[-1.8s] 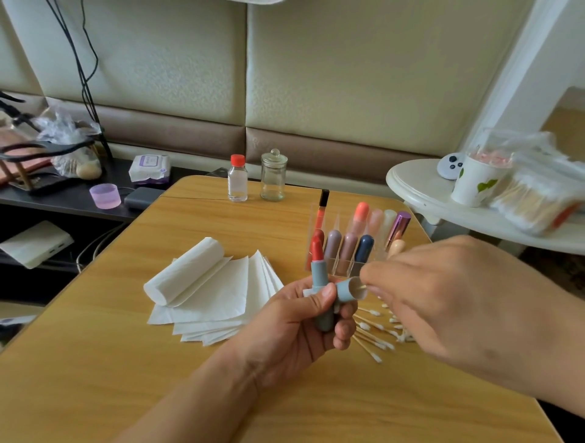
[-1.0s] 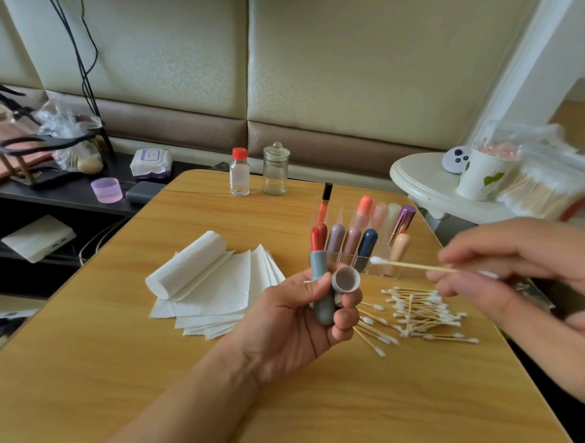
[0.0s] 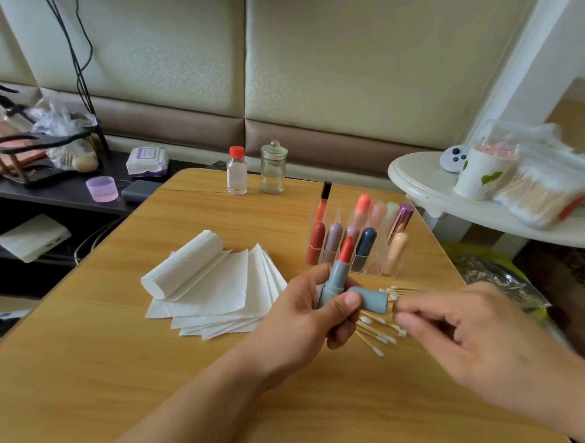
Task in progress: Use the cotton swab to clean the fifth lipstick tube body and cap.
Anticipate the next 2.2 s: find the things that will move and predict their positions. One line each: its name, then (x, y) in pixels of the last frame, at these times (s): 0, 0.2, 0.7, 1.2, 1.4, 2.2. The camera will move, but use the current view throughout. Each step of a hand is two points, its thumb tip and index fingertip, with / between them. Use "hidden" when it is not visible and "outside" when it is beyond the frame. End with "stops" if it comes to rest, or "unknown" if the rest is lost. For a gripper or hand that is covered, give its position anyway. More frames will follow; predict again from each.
right hand: (396, 314)/(407, 340) (395, 315)/(399, 338) (410, 320)/(406, 341) (418, 321)/(410, 341) (424, 326)/(408, 343) (432, 327)/(424, 346)

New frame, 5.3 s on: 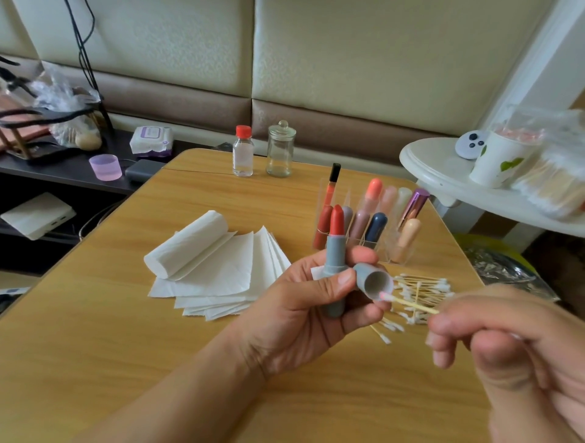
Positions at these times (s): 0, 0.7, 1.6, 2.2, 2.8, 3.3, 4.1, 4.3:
gray lipstick cap: (372, 280) (373, 282) (373, 268) (374, 283) (373, 286) (373, 290) stops
wooden cotton swab: (419, 307) (446, 293) (437, 288) (415, 277) (401, 282) (397, 286) (435, 288) (435, 291)
small crumpled white tissue: (318, 273) (319, 273) (320, 272) (344, 297) stops
left hand: (367, 274)/(382, 258) (367, 278)/(379, 259) (363, 263)/(379, 270) (367, 263)/(357, 284) (364, 264)/(380, 288) (366, 265)/(380, 297) (369, 269)/(377, 287) (367, 268)/(371, 292)
right hand: (466, 294)/(414, 325) (552, 296)/(478, 298) (543, 316)/(479, 321) (415, 290)/(394, 292) (397, 299)/(394, 289) (404, 311)/(392, 289) (406, 294)/(402, 287) (403, 293)/(401, 284)

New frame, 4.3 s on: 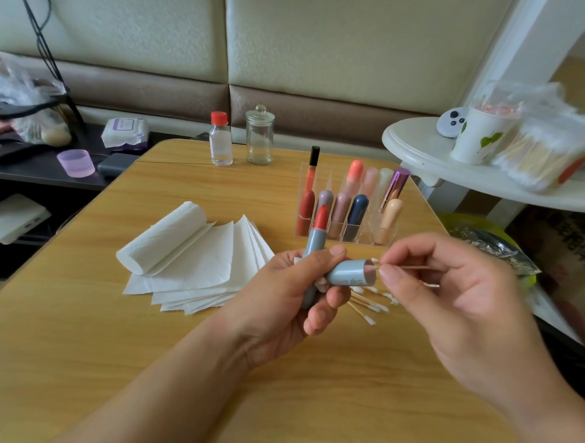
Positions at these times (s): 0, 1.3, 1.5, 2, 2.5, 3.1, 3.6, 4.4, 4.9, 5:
red lipstick in gray tube: (314, 248) (320, 254) (322, 255) (307, 245) (309, 245) (314, 249) (314, 250) (270, 229) (277, 229) (277, 229)
gray lipstick cap: (351, 273) (358, 283) (361, 284) (351, 250) (348, 251) (356, 259) (357, 269) (309, 221) (318, 229) (318, 231)
wooden cotton swab: (411, 268) (416, 298) (426, 287) (425, 283) (428, 251) (409, 254) (410, 279) (350, 309) stops
wooden cotton swab: hidden hidden hidden hidden hidden hidden hidden hidden (417, 248) (416, 222)
small crumpled white tissue: (322, 285) hidden hidden (328, 272) (327, 274) (331, 282) (330, 282) (296, 242) (302, 248) (303, 250)
left hand: (345, 249)/(351, 274) (355, 257)/(367, 283) (357, 262)/(363, 285) (348, 247)/(364, 245) (345, 250)/(363, 261) (350, 252)/(370, 258) (350, 254)/(366, 263) (301, 227)/(314, 212) (311, 233)/(327, 219) (310, 234)/(328, 219)
right hand: (380, 272)/(378, 264) (391, 289)/(385, 300) (402, 276)/(394, 279) (431, 299)/(429, 273) (460, 299)/(422, 264) (413, 252)/(401, 237) (421, 270)/(398, 271) (412, 271)/(394, 267) (413, 256)/(402, 256) (422, 236)/(408, 230)

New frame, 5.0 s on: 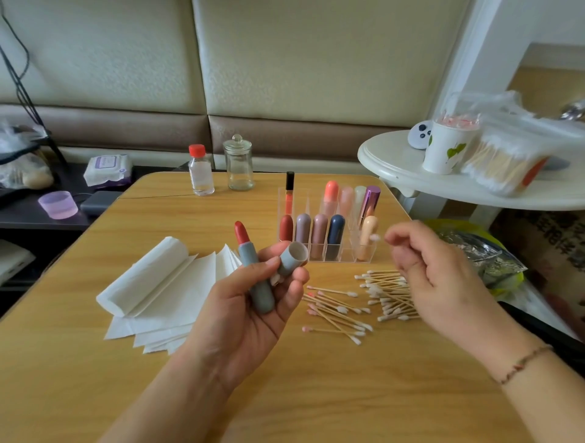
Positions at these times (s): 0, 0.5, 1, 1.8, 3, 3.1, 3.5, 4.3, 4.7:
red lipstick in gray tube: (251, 261) (260, 265) (265, 270) stops
gray lipstick cap: (292, 258) (302, 267) (308, 278) (306, 280) (305, 281) (305, 281) (307, 281) (305, 288) (304, 287)
wooden cotton swab: (388, 239) (391, 246) (351, 267) (344, 281) (370, 268) (362, 275) (339, 297) (348, 285) (344, 292)
left hand: (284, 263)/(300, 247) (303, 277)/(310, 256) (303, 275)/(315, 266) (301, 276)/(314, 269) (297, 270)/(309, 270) (299, 271)/(309, 271) (299, 277)/(303, 268) (299, 273)/(312, 281) (297, 270)/(314, 277)
right hand: (396, 251)/(382, 247) (390, 241)/(384, 239) (350, 272)/(353, 272) (356, 279)/(352, 284) (391, 265)/(373, 264) (382, 272)/(363, 273) (350, 298)/(342, 305) (359, 287)/(338, 298) (352, 293)/(336, 305)

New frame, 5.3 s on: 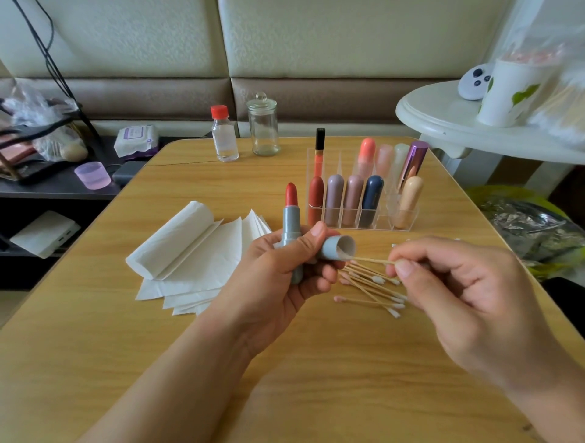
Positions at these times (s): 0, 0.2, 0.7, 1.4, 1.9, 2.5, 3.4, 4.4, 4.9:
red lipstick in gray tube: (292, 230) (294, 231) (293, 232) (289, 233) (292, 232) (300, 238) (310, 242) hidden hidden
gray lipstick cap: (336, 248) (338, 251) (335, 256) (331, 256) (336, 257) (352, 255) (360, 260) hidden hidden
wooden cotton swab: (388, 262) (404, 266) (403, 260) (398, 255) (396, 253) (376, 262) (386, 257) hidden hidden
left hand: (328, 227)/(342, 242) (330, 225)/(343, 249) (335, 225)/(335, 249) (332, 225)/(324, 255) (332, 226)/(334, 253) (351, 256)/(345, 241) (358, 261)/(351, 244) unknown
right hand: (403, 261)/(386, 283) (418, 264)/(405, 292) (420, 259)/(407, 286) (412, 253)/(396, 272) (410, 253)/(389, 270) (391, 264)/(384, 283) (389, 261)/(380, 274) unknown

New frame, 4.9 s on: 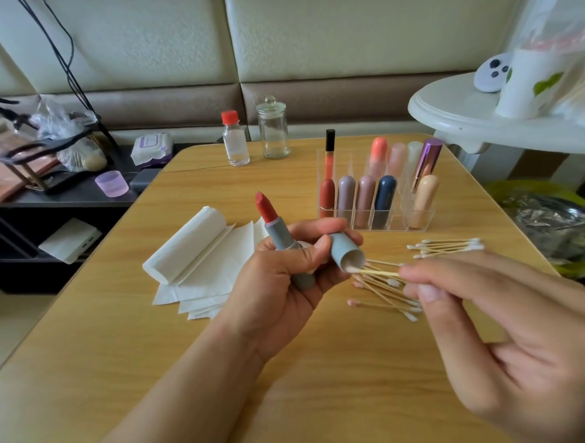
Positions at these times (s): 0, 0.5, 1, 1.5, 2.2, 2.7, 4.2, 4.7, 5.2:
red lipstick in gray tube: hidden (298, 237) (306, 239) (308, 239) (308, 238) (317, 240) (312, 235) (319, 239) (328, 250)
gray lipstick cap: hidden (348, 253) (358, 263) (357, 266) (348, 267) (355, 275) (346, 252) (360, 256) (368, 258)
wooden cotton swab: hidden (405, 253) (408, 265) (409, 261) (391, 252) (377, 274) (388, 267) (401, 256) (407, 252)
small crumpled white tissue: hidden (326, 269) (328, 276) hidden hidden hidden (332, 279) (335, 287) (350, 288)

